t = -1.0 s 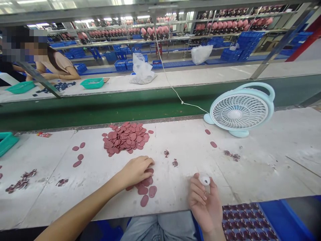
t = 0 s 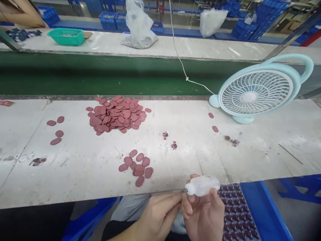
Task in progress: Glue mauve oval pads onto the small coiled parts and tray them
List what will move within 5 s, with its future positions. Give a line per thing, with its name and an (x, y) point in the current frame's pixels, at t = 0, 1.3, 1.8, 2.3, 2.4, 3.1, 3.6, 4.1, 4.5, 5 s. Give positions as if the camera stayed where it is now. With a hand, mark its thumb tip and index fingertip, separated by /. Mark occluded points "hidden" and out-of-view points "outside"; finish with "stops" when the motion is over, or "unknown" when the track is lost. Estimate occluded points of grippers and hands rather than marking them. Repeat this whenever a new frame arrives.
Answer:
clear needle-tip glue bottle: (203, 185) (203, 196) (204, 190) (206, 210) (201, 205) (195, 203) (192, 202) (202, 173) (207, 160) (209, 154)
mauve oval pad: hidden hidden (173, 205) (170, 193) (169, 192) (168, 191) (168, 192) (167, 190) (162, 187) (153, 181)
right hand: (210, 186)/(192, 176) (212, 200)/(189, 186) (215, 192)/(193, 182) (199, 211)/(202, 191) (193, 206)/(196, 191) unknown

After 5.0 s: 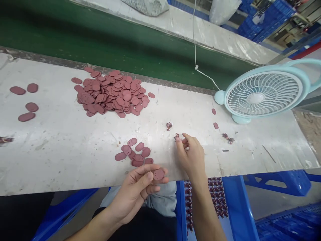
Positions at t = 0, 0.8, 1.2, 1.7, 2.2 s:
mauve oval pad: (159, 175) (164, 179) (166, 179) stops
small dark red coiled part: (177, 137) (165, 177) (166, 178) (170, 178) (170, 179)
left hand: (154, 172)/(159, 169) (161, 179)/(162, 172) (162, 181)/(162, 183) (164, 182)/(167, 186) (164, 180)/(167, 184)
right hand: (178, 143)/(179, 138) (171, 184)/(167, 174) (172, 184)/(169, 175) (176, 184)/(172, 177) (173, 186)/(173, 180)

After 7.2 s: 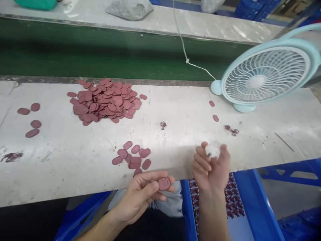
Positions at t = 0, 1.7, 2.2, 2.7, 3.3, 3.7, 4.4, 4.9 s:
clear needle-tip glue bottle: (213, 150) hidden hidden hidden (219, 212) (207, 144) (198, 145) (198, 145)
mauve oval pad: (164, 183) (173, 190) (172, 191) (172, 191) (170, 191) (154, 184) (135, 178) (154, 185)
small dark red coiled part: (164, 125) (164, 125) (164, 125) (164, 125) (164, 125) (164, 125) (167, 158) (162, 182)
left hand: (161, 182)/(167, 174) (171, 193)/(173, 181) (170, 194)/(172, 183) (170, 195)/(173, 184) (168, 195)/(170, 183) (152, 186)/(155, 176) (133, 183)/(135, 174) (153, 190)/(151, 181)

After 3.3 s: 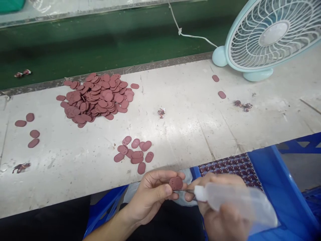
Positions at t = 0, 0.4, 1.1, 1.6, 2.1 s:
clear needle-tip glue bottle: (236, 203) (213, 126) (203, 129) stops
mauve oval pad: (176, 183) (157, 178) (135, 175) (157, 179) (158, 177)
small dark red coiled part: (161, 112) (161, 112) (169, 149) (167, 174) (167, 173)
left hand: (174, 187)/(175, 174) (154, 180)/(157, 170) (133, 179)/(135, 170) (156, 185)/(153, 175) (157, 181)/(155, 185)
right hand: (230, 196)/(219, 176) (231, 125)/(211, 123) (162, 147)/(157, 148) (164, 182)/(159, 180) (164, 182)/(162, 182)

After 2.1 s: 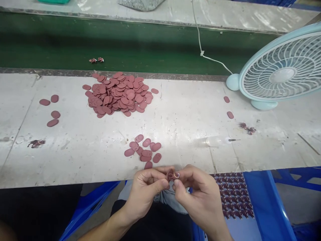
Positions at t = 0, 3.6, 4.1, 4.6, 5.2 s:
clear needle-tip glue bottle: (217, 142) (217, 142) (217, 142) (217, 142) (227, 155)
small dark red coiled part: (100, 60) hidden hidden (195, 137) (196, 138)
small dark red coiled part: (93, 60) (149, 55) (167, 54) (186, 139) (187, 142)
right hand: (175, 182)/(175, 181) (146, 60)/(148, 53) (159, 60)/(162, 56) (195, 149)/(191, 142) (236, 152)/(223, 148)

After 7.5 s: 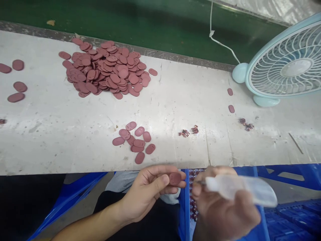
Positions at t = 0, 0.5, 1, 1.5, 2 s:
clear needle-tip glue bottle: (241, 189) (229, 143) stops
mauve oval pad: (175, 178) (165, 170) (163, 169) (165, 174) (166, 175)
small dark red coiled part: (195, 130) (195, 130) (202, 143) (173, 169) (172, 173)
left hand: (170, 175)/(178, 171) (161, 167)/(168, 162) (160, 167)/(166, 161) (160, 175)/(166, 165) (163, 176)/(162, 174)
right hand: (245, 187)/(223, 173) (242, 149)/(230, 141) (198, 145)/(199, 141) (173, 178)/(170, 169) (169, 182)/(169, 177)

